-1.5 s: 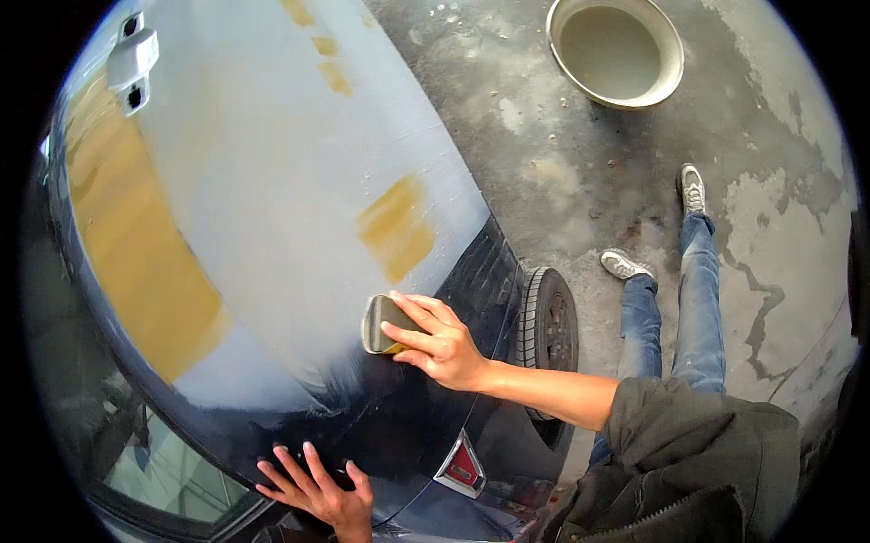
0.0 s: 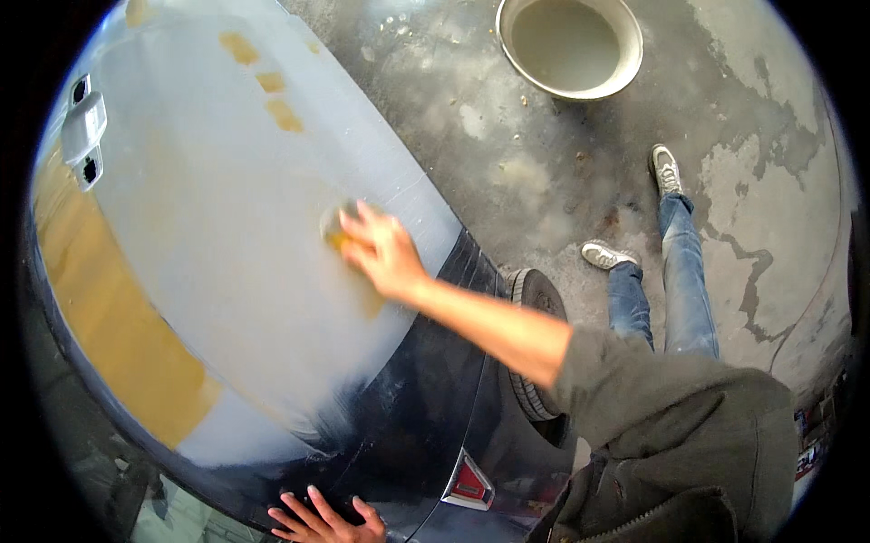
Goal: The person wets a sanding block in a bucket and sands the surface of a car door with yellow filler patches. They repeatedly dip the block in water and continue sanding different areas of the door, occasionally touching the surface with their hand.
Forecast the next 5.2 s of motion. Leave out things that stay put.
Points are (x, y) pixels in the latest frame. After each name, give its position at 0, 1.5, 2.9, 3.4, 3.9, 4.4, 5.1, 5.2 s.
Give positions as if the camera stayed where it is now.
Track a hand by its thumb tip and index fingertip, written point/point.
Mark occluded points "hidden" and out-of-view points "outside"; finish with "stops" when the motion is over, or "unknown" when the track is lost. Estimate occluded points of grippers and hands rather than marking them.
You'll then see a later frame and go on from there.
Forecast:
yellow sanding block with sandpaper: (345, 232) (401, 269) (340, 255) (324, 203) (379, 290) (395, 295) (523, 179) (535, 144)
right hand: (348, 273)/(345, 239) (392, 286)/(395, 255) (345, 288)/(338, 250) (333, 248)/(325, 213) (383, 308)/(374, 272) (391, 314)/(381, 279) (515, 181)/(504, 158) (531, 148)/(519, 135)

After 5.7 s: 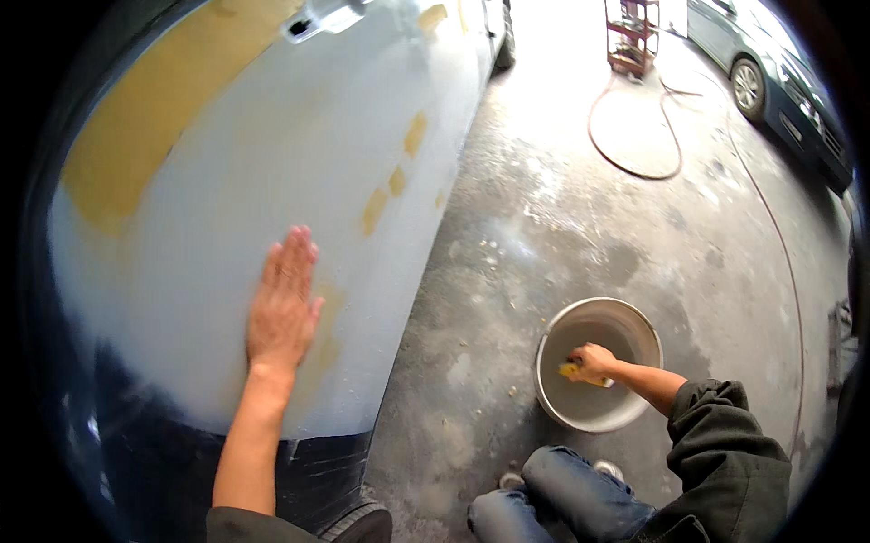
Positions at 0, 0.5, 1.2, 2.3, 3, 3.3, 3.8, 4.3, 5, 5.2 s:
yellow sanding block with sandpaper: (582, 371) (588, 348) (563, 288) (331, 325) (158, 364) (161, 365) (260, 405) (262, 404) (264, 393) (295, 403)
left hand: (319, 307)/(315, 250) (292, 424)/(284, 390) (217, 199)/(179, 146) (222, 509)/(195, 487) (223, 514)/(201, 497) (218, 516)/(200, 498) (214, 515)/(197, 495) (211, 523)/(194, 503) (210, 521)/(192, 503) (217, 514)/(198, 496)
right hand: (572, 376)/(569, 360) (596, 353)/(582, 348) (560, 303)/(541, 284) (361, 336)/(303, 337) (200, 382)/(168, 406) (204, 379)/(175, 406) (270, 404)/(254, 433) (272, 405)/(253, 430) (279, 405)/(261, 426) (304, 405)/(286, 425)

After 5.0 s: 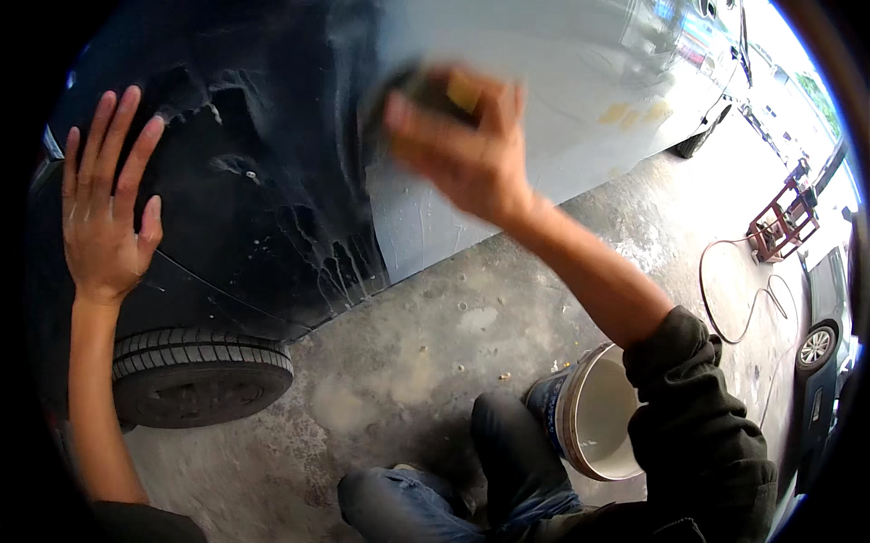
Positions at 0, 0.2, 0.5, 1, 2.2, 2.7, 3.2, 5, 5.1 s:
yellow sanding block with sandpaper: (427, 103) (428, 155) outside (431, 108) (612, 355) (585, 418) (572, 198) (473, 142) (463, 153)
left hand: (139, 185)/(156, 122) (159, 186)/(175, 123) (133, 199)/(152, 132) (154, 195)/(171, 127) unknown
right hand: (404, 141)/(385, 121) (418, 174)/(399, 158) outside (424, 119)/(406, 101) (605, 370)/(602, 337) (579, 427)/(573, 412) (561, 227)/(572, 175) (430, 170)/(460, 135) (424, 172)/(461, 136)

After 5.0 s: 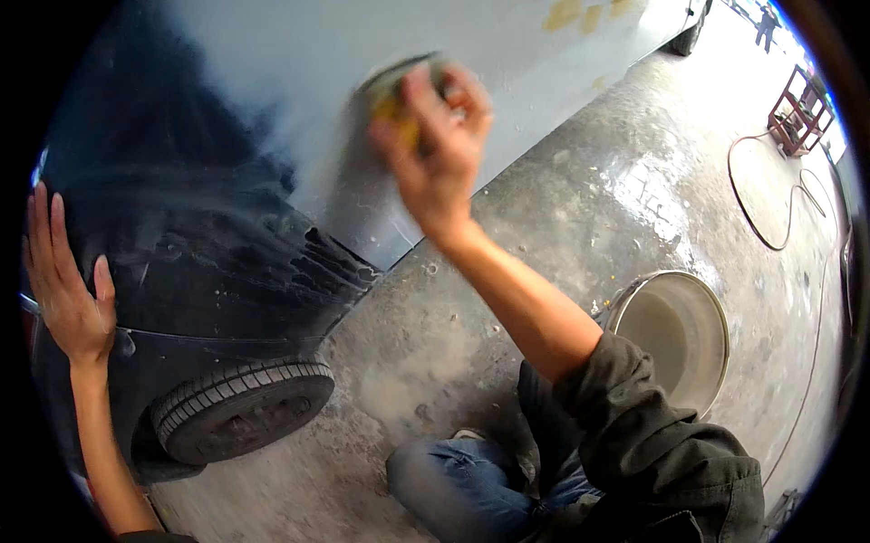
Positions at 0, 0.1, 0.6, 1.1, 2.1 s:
yellow sanding block with sandpaper: (404, 103) (396, 119) (338, 187) (442, 98) (585, 259)
left hand: (99, 244)/(70, 195) (104, 240)/(75, 191) (95, 243)/(70, 195) (94, 255)/(68, 211) (136, 193)/(94, 131)
right hand: (372, 149)/(380, 103) (365, 154)/(381, 104) (349, 195)/(336, 165) (413, 128)/(438, 78) (570, 285)/(563, 230)

